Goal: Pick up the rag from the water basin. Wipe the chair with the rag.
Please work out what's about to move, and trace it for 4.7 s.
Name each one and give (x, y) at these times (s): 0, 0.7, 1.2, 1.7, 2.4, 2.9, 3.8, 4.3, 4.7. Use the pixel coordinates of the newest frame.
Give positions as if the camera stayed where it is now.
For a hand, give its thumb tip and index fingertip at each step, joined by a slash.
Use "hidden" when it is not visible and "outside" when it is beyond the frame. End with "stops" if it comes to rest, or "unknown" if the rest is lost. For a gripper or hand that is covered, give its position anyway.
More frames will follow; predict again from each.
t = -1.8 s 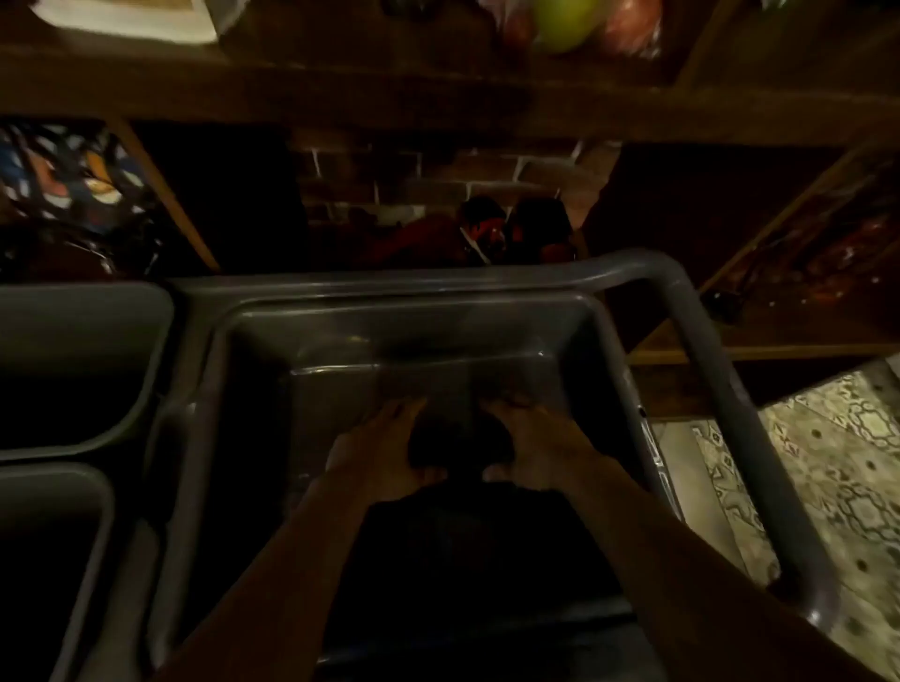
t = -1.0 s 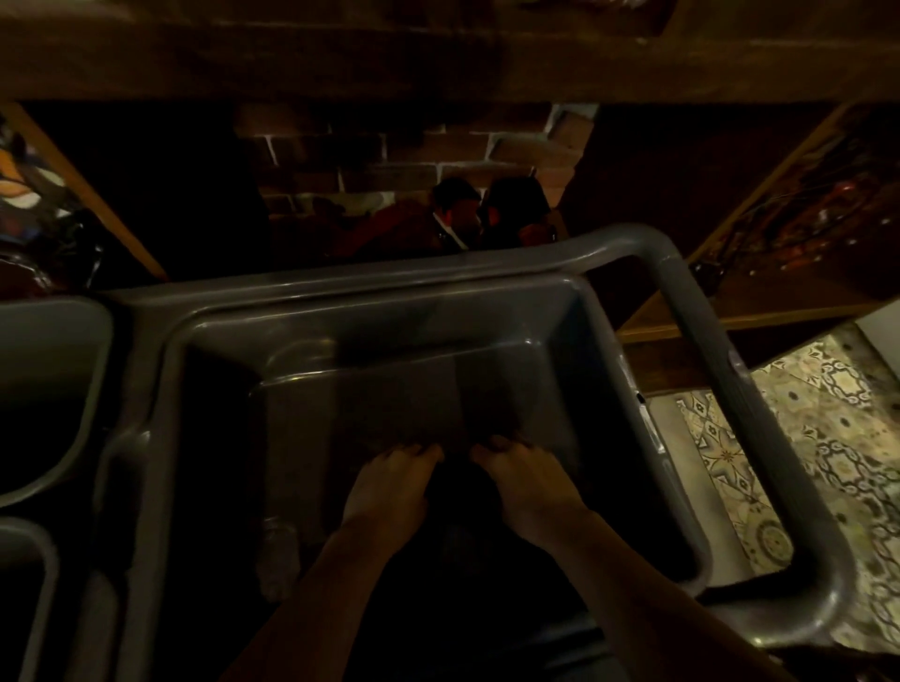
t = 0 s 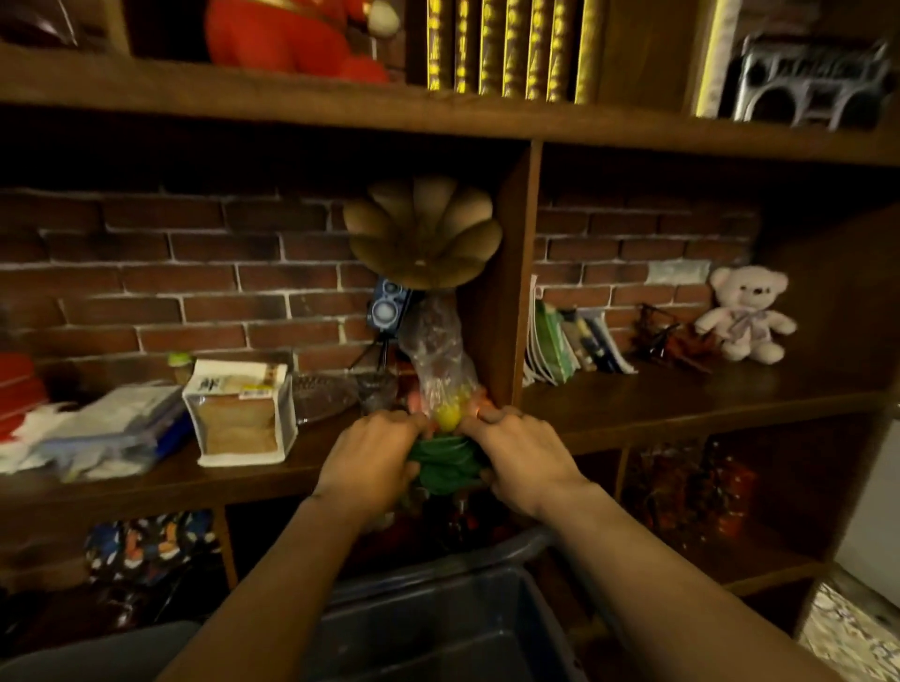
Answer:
green rag: (447, 463) (734, 363) outside hidden outside outside outside outside outside
left hand: (415, 466)/(430, 435) (694, 362)/(721, 326) outside unknown
right hand: (482, 468)/(456, 423) (787, 381)/(766, 316) outside unknown

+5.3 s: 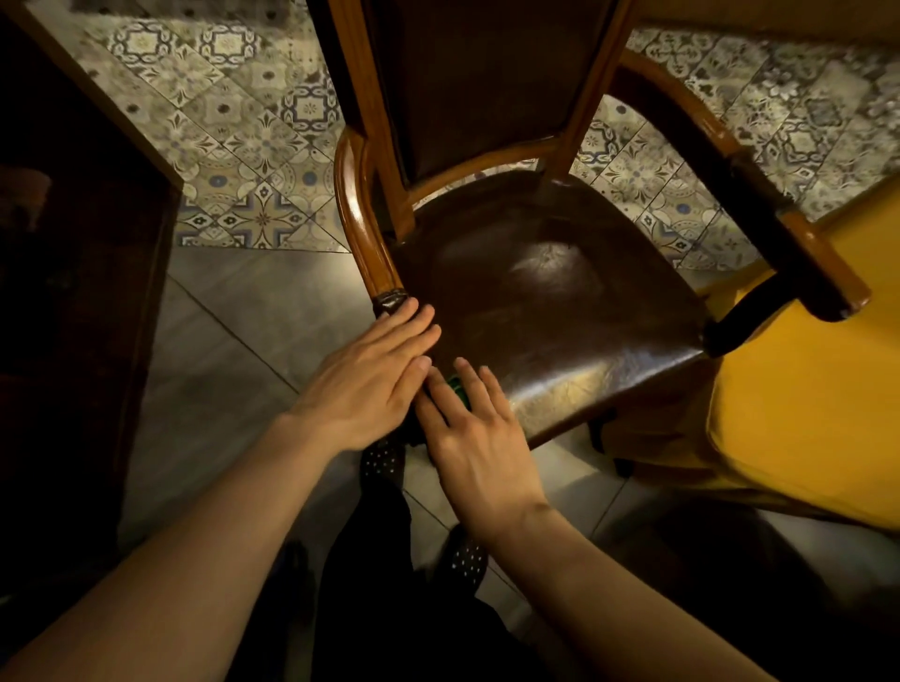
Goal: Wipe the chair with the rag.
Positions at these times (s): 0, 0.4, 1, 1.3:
green rag: (450, 401) (435, 455) (457, 514) (463, 548)
left hand: (424, 349)/(438, 318) (429, 343)/(444, 319) (429, 341)/(445, 321) (440, 340)/(446, 321)
right hand: (438, 428)/(423, 373) (462, 472)/(440, 419) (479, 535)/(454, 471) (491, 554)/(464, 506)

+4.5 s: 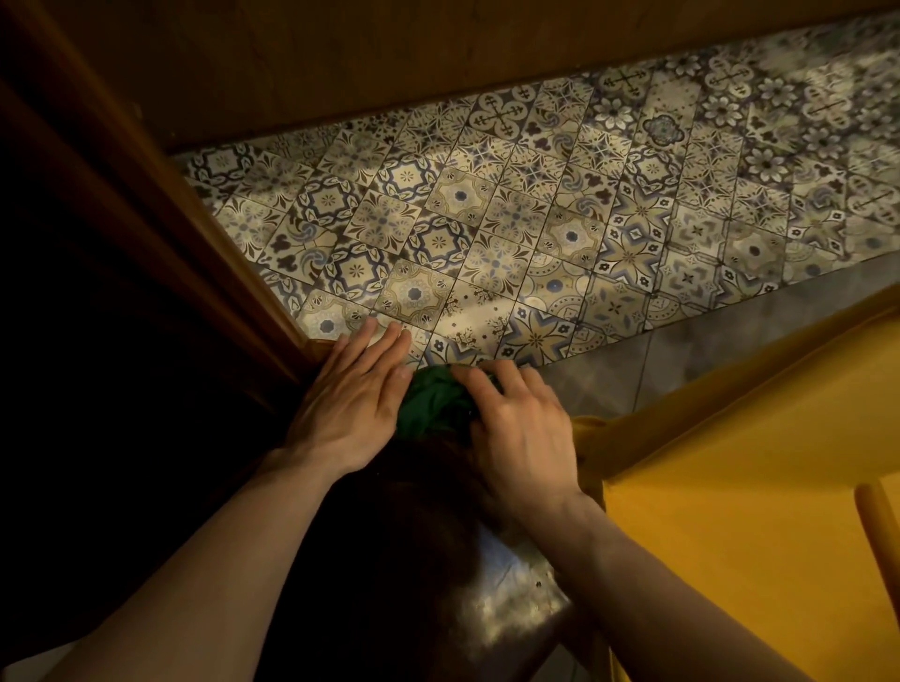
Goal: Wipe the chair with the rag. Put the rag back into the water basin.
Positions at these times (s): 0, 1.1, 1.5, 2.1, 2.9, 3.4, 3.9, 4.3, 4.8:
green rag: (440, 404) (601, 559) (651, 615) outside hidden hidden hidden hidden hidden
left hand: (403, 364)/(407, 323) (590, 556)/(597, 484) (586, 551)/(595, 482) outside/(786, 675) unknown
right hand: (475, 415)/(460, 368) (629, 647)/(619, 559) outside/(678, 630) outside unknown

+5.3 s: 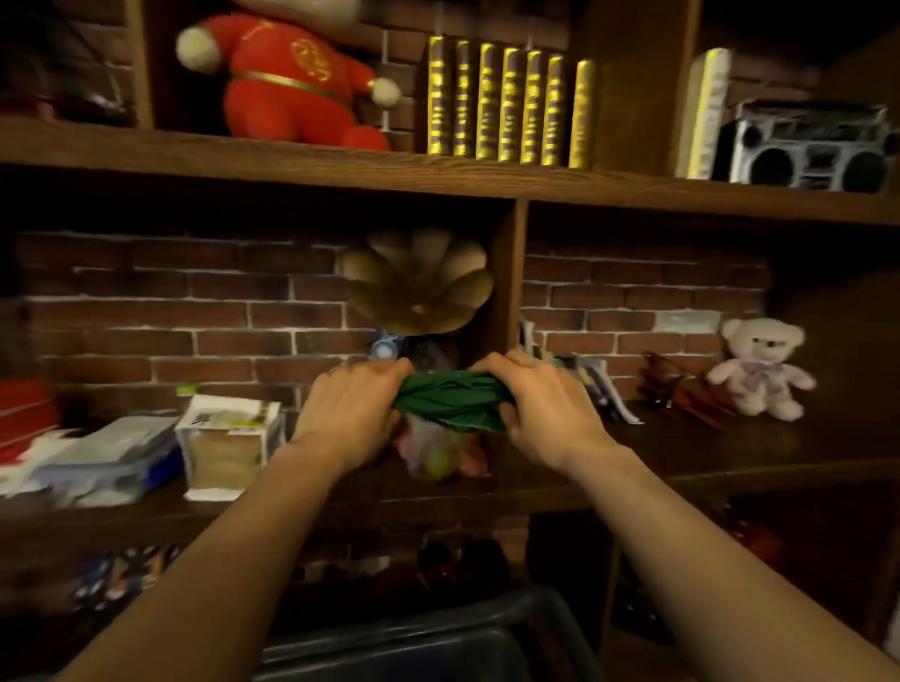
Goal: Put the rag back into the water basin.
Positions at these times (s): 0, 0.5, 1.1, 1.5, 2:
green rag: (451, 398) (382, 487) outside outside outside
left hand: (404, 406)/(408, 380) (335, 502)/(345, 466) outside/(371, 669) outside outside
right hand: (504, 404)/(472, 368) (429, 487)/(397, 456) outside/(419, 665) outside outside

